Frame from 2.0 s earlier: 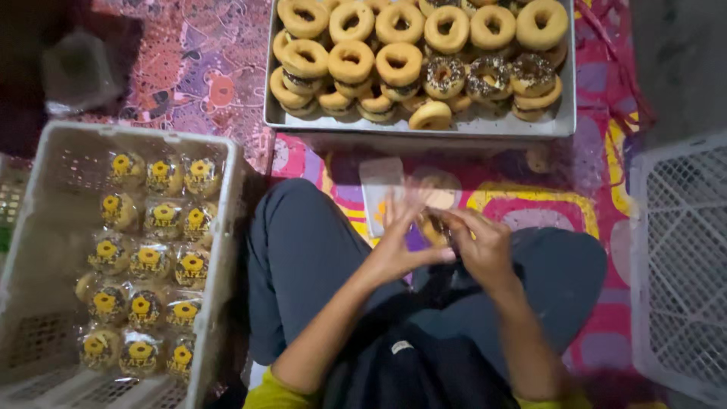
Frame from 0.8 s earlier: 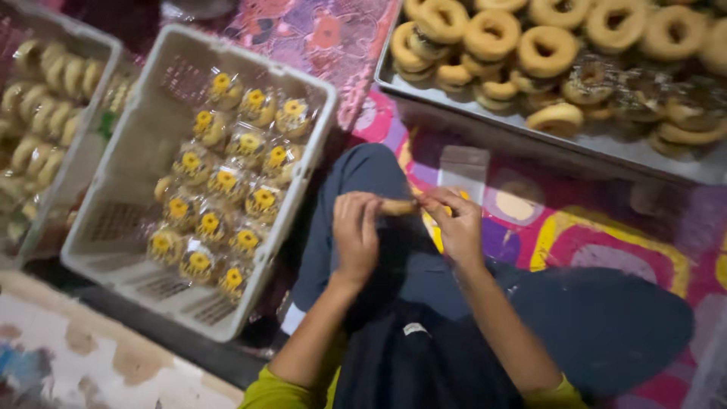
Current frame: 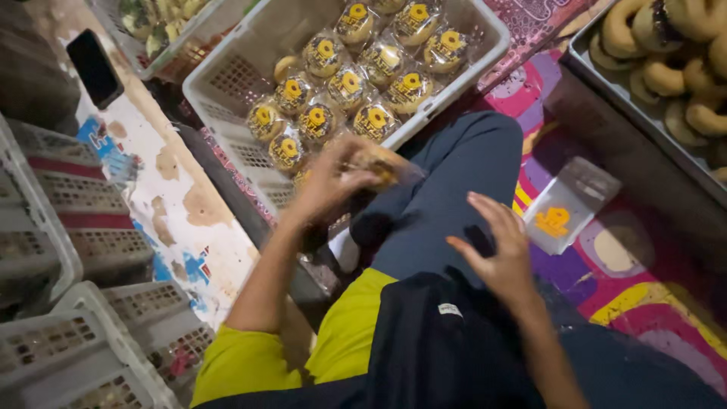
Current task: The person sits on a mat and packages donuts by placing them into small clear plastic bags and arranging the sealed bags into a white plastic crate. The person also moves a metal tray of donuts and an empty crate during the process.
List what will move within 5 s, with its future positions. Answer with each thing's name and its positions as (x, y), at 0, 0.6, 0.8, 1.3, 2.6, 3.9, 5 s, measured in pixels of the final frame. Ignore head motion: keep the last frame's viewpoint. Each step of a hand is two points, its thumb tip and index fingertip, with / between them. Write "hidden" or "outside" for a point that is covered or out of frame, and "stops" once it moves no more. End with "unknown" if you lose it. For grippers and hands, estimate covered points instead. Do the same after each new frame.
chocolate sprinkle donut: (717, 52) (717, 52) (717, 52) (717, 52) (642, 263) hidden (510, 190)
clear bag with yellow logo: hidden hidden (548, 209) (542, 202) (626, 217) (563, 332) (491, 197)
left hand: (371, 182)/(361, 152) (451, 172)/(454, 149) (523, 215)/(545, 169) (539, 193)/(540, 141) (643, 227)/(649, 211) (578, 333)/(585, 334) (463, 209)/(463, 206)
right hand: (453, 241)/(473, 202) (613, 286)/(624, 279) (560, 219)/(570, 201) (537, 192)/(543, 189) (641, 275)/(631, 245) (543, 343)/(542, 308) (510, 231)/(509, 223)

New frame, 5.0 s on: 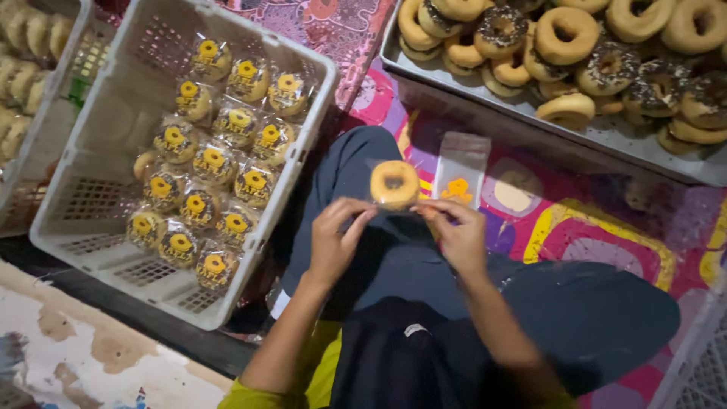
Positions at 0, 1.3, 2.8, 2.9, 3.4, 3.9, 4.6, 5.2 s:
chocolate sprinkle donut: (460, 5) hidden outside (508, 31) (497, 208) (514, 181) (505, 304) (429, 196)
clear bag with yellow logo: (460, 176) (460, 176) (382, 129) (391, 125) (505, 155) (518, 186) (504, 299) (431, 198)
left hand: (369, 213)/(369, 209) (186, 149)/(143, 130) (366, 117)/(386, 112) (373, 113)/(399, 107) (508, 169)/(511, 153) (510, 216)/(514, 191) (514, 292)/(522, 295) (408, 204)/(407, 198)
right hand: (426, 209)/(424, 202) (506, 234)/(509, 224) (473, 18)/(481, 7) (509, 66)/(508, 55) (530, 210)/(508, 183) (529, 231)/(545, 209) (596, 246)/(647, 202) (452, 198)/(448, 195)

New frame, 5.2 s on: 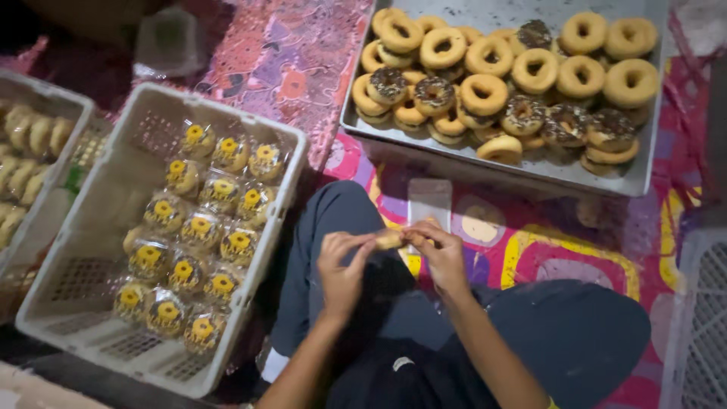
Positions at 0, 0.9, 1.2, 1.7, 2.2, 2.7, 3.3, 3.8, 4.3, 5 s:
chocolate sprinkle donut: (389, 240) (165, 295) hidden hidden hidden hidden hidden hidden hidden hidden
chocolate sprinkle donut: (484, 93) (484, 93) (484, 93) (484, 93) (484, 93) (477, 91) (445, 245) (435, 222) (453, 285) (443, 304)
clear bag with yellow logo: (389, 240) (162, 296) hidden hidden hidden hidden hidden hidden hidden hidden
clear bag with yellow logo: (429, 207) (429, 207) (429, 207) (429, 207) (419, 209) (385, 192) (441, 201) (436, 223) (454, 282) (443, 306)
left hand: (369, 247)/(368, 243) (172, 292)/(158, 279) (168, 270)/(137, 265) (418, 241)/(410, 195) (402, 198)/(382, 178) (367, 178)/(388, 173) (444, 212)/(446, 192) (444, 237)/(447, 217) (439, 260)/(451, 259) (442, 282)/(468, 275)
right hand: (411, 241)/(408, 239) (384, 272)/(384, 246) (458, 263)/(458, 246) (420, 210)/(423, 205) (416, 211)/(413, 195) (461, 108)/(508, 57) (472, 242)/(448, 229) (463, 252)/(487, 237) (472, 285)/(465, 265) (440, 319)/(436, 294)

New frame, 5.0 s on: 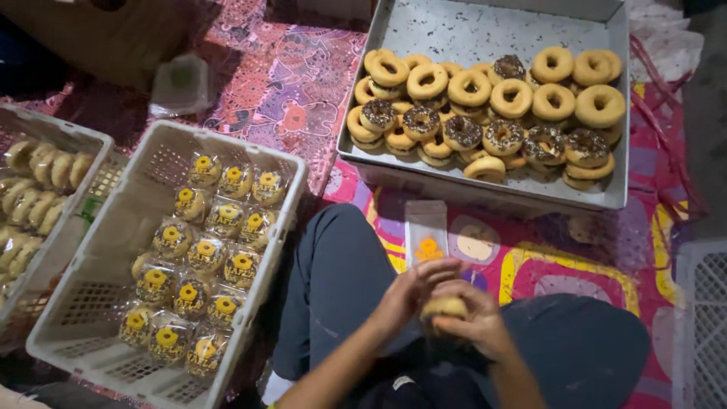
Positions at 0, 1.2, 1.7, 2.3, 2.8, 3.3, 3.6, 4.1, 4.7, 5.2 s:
chocolate sprinkle donut: (444, 310) (156, 273) hidden hidden hidden hidden hidden hidden hidden hidden
clear bag with yellow logo: (444, 310) (145, 277) hidden hidden hidden hidden hidden hidden hidden hidden
white plastic crate of bagged donuts: (173, 264) (173, 264) (200, 245) (194, 254) (186, 225) (92, 220) (169, 332) (166, 332) (177, 291) (186, 286)
empty beige plastic crate: hidden hidden hidden hidden hidden hidden (228, 198) (228, 198) (237, 148) (260, 113)
left hand: (442, 284)/(467, 279) (157, 288)/(140, 271) (110, 260)/(82, 250) (116, 214)/(105, 219) (103, 216)/(94, 238) outside (25, 358)/(12, 376) (75, 359)/(54, 361) (76, 353)/(69, 347) (84, 352)/(76, 346)
right hand: (441, 327)/(437, 303) (371, 297)/(367, 276) (330, 278)/(323, 265) (300, 247)/(290, 256) (316, 233)/(303, 258) (262, 313)/(255, 328) (294, 398)/outside (353, 203)/(343, 175) (314, 128)/(316, 126) (277, 213)/(284, 191)

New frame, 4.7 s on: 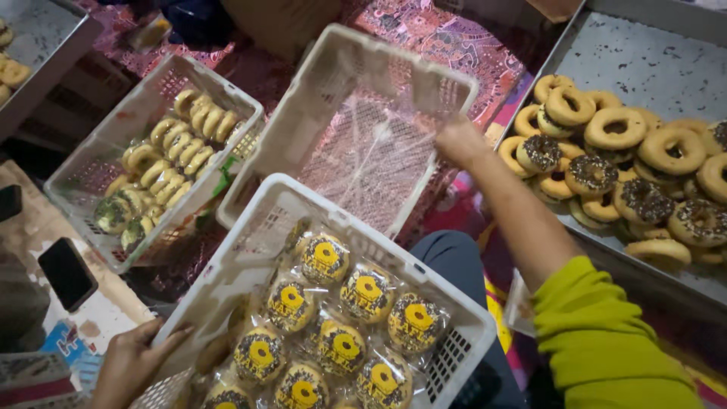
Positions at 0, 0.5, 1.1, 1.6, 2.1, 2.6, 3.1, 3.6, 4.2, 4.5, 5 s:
white plastic crate of bagged donuts: (312, 347) (308, 341) (302, 335) (285, 253) (287, 273) stops
empty beige plastic crate: (352, 148) (385, 116) (403, 74) stops
white lattice crate lid: hidden hidden hidden hidden hidden outside outside outside outside (541, 253) (253, 251)
left hand: (185, 334)/(179, 323) (189, 331)/(183, 320) (194, 308)/(185, 311) (215, 221)/(202, 223) (289, 226)/(260, 202) (362, 262)/(350, 236) (383, 283)/(370, 248) unknown
right hand: (442, 146)/(445, 144) (382, 230)/(392, 207) (423, 408)/outside (400, 234)/(389, 263) (449, 274)/(436, 277) outside outside outside outside outside (614, 370)/(625, 371)

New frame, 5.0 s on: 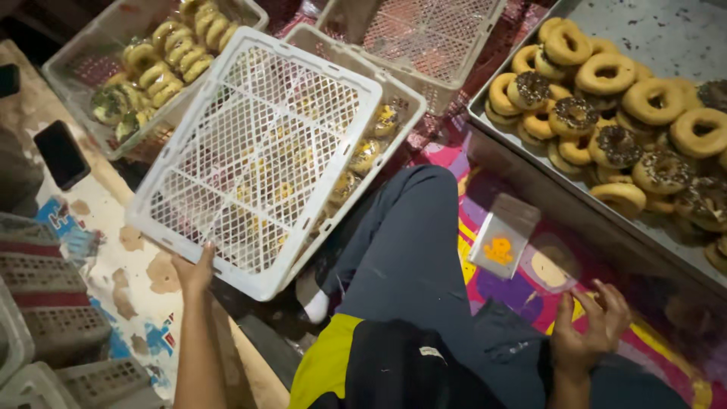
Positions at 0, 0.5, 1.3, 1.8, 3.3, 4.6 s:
empty beige plastic crate: (415, 28) (415, 28) outside outside (214, 137) (265, 115)
white lattice crate lid: (257, 161) (282, 149) (271, 164) stops
left hand: (208, 242)/(185, 237) (216, 223)/(181, 218) (446, 78)/(440, 53) (423, 9)/(421, 9) (222, 272)/(222, 259) (485, 247)/(478, 211)
right hand: (566, 295)/(575, 294) (537, 284)/(544, 279) (535, 282)/(542, 276) (529, 285)/(535, 278) (488, 303)/(489, 297) (507, 252)/(517, 259)

